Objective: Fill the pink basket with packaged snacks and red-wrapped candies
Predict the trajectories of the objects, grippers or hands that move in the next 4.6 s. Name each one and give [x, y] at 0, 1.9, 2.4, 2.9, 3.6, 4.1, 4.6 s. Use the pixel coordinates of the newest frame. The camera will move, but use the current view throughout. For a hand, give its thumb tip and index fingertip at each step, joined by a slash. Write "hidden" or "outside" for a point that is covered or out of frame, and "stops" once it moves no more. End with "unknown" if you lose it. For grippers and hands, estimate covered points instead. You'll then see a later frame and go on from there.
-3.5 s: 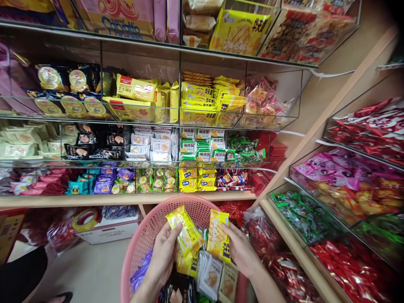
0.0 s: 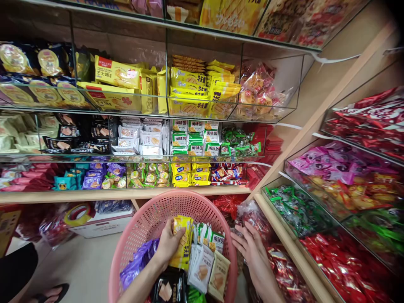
pink plastic basket: [174, 257] [176, 265] [187, 241] [190, 229] [192, 224] [183, 230] [183, 230]
red and blue biscuit packet: [222, 173] [222, 173] [222, 173] [222, 173] [221, 173] [220, 181] [194, 200]
right hand: [247, 231]/[245, 222] [237, 251]/[231, 245] unknown

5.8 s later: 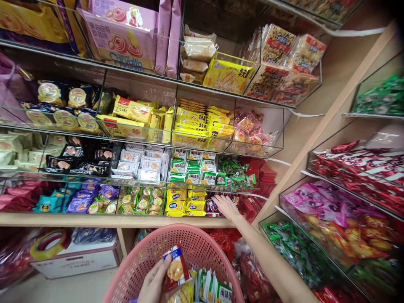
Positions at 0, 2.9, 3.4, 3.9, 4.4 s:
red and blue biscuit packet: [175, 268] [164, 280] [162, 283] [162, 285] [165, 287]
left hand: [176, 258]/[176, 254] [166, 269]/[162, 261] [166, 277]/[159, 272] [171, 268]/[169, 269] [173, 272]/[175, 273]
right hand: [221, 204]/[210, 198] [224, 296]/[221, 281] [222, 296]/[218, 283] [222, 294]/[219, 281] [230, 241]/[228, 233]

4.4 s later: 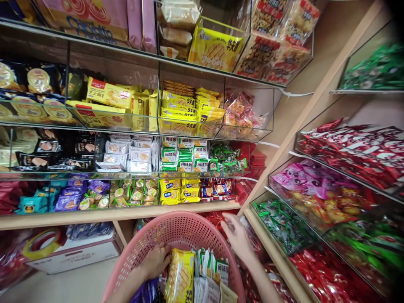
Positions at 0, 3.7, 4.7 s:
red and blue biscuit packet: [165, 268] [157, 265] [157, 265]
bunch of red and blue biscuit packets: [216, 189] [199, 232] [201, 253]
left hand: [171, 255]/[174, 255] [197, 245]/[181, 215] [193, 272]/[203, 249]
right hand: [223, 221]/[222, 215] [203, 248]/[201, 232] [212, 240]/[196, 239]

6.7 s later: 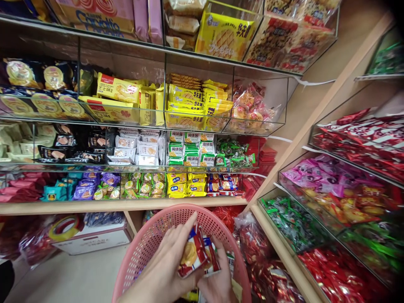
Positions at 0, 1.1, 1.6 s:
bunch of red and blue biscuit packets: [197, 253] [192, 271] [172, 238]
left hand: [194, 269]/[194, 218] [183, 294]/[201, 238] [168, 252]/[179, 209]
right hand: [212, 238]/[201, 232] [203, 250]/[198, 242] [212, 238]/[196, 230]

